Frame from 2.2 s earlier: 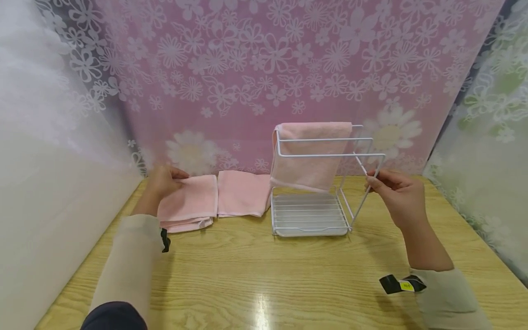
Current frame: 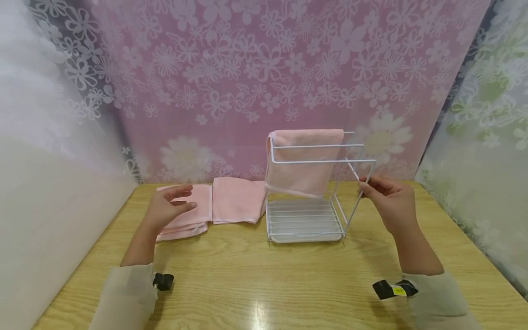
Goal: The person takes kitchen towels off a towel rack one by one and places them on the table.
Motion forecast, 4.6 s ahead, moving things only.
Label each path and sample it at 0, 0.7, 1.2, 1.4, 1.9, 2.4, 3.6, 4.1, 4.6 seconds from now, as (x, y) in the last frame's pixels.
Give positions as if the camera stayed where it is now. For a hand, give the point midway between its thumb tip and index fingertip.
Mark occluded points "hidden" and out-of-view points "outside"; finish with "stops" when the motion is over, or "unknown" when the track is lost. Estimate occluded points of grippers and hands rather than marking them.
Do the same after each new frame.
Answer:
left hand: (201, 194) (212, 194) (223, 190) (230, 188) (248, 178) (260, 163) (279, 142) (294, 133) (301, 130)

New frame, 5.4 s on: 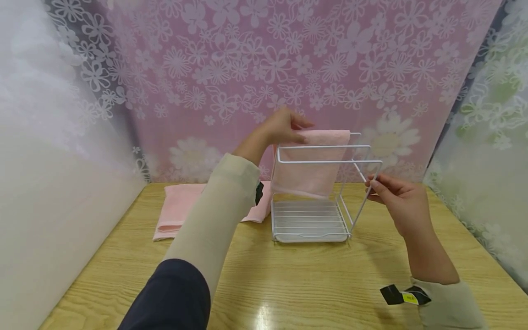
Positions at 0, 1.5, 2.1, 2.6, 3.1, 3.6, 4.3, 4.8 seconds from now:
pink kitchen towel: (309, 163) (312, 151) (313, 149) (314, 144) (306, 136) (288, 134) (252, 139) (222, 167)
left hand: (317, 134) (319, 121) (320, 123) (315, 127) (294, 127) (266, 129) (225, 133) (202, 139)

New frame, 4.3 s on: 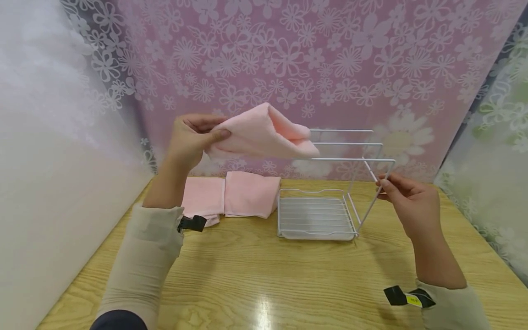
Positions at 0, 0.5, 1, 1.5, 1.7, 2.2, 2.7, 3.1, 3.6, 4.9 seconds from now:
pink kitchen towel: (262, 134) (231, 162) (212, 183) (221, 206) (225, 215) (243, 232) (240, 240) (232, 240) (236, 243) (239, 252)
left hand: (235, 127) (212, 133) (206, 154) (218, 178) (222, 186) (240, 201) (234, 207) (227, 212) (237, 218) (246, 213)

